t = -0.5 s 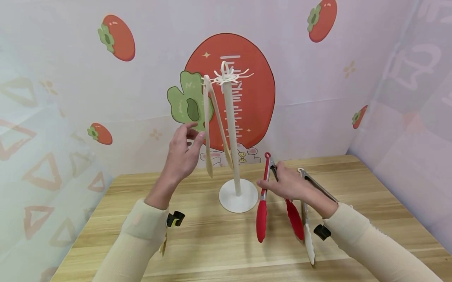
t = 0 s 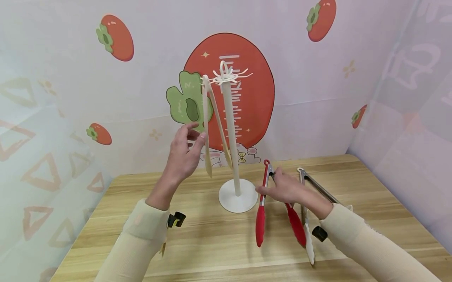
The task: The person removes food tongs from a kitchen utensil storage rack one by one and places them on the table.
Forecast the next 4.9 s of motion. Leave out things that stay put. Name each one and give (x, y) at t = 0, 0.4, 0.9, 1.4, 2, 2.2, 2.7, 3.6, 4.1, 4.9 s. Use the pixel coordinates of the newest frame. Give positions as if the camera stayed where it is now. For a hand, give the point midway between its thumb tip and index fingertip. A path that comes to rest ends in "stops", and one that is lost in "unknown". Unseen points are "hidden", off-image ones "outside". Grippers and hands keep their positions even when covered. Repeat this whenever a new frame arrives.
red silicone-tipped tongs: (263, 199) (262, 204) (260, 208) (259, 211) stops
left hand: (199, 129) (199, 130) (200, 131) (199, 132) (200, 127) (201, 126) (203, 124) (209, 122) (213, 122) (218, 121)
right hand: (263, 185) (262, 189) (260, 192) (260, 196) (261, 199) (260, 199) (260, 200) (260, 205) (259, 192) (255, 197)

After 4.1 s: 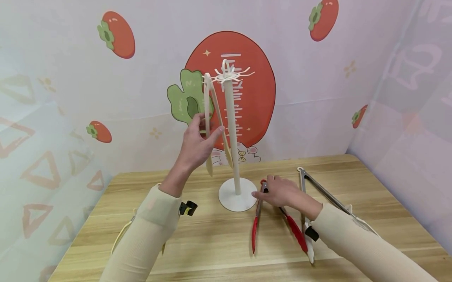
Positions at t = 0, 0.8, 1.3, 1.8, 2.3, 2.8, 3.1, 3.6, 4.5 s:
cream plastic tongs: (215, 124) (215, 125) (213, 124) (205, 121) (198, 126) (192, 141) (188, 151) (187, 166) (186, 191)
left hand: (215, 121) (220, 120) (217, 119) (210, 118) (202, 124) (196, 135) (192, 143) (189, 151) (187, 169)
right hand: (259, 191) (255, 196) (254, 199) (253, 199) stops

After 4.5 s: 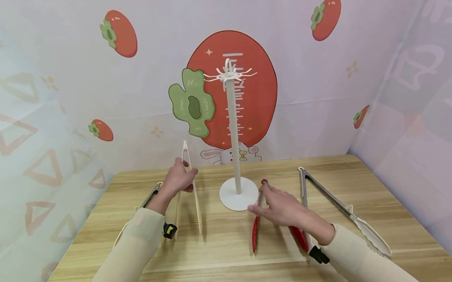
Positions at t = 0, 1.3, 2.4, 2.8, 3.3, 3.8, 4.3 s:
cream plastic tongs: (187, 190) (187, 196) (186, 202) (187, 204) (186, 205) stops
left hand: (188, 168) (187, 176) (186, 187) (186, 189) (187, 191) stops

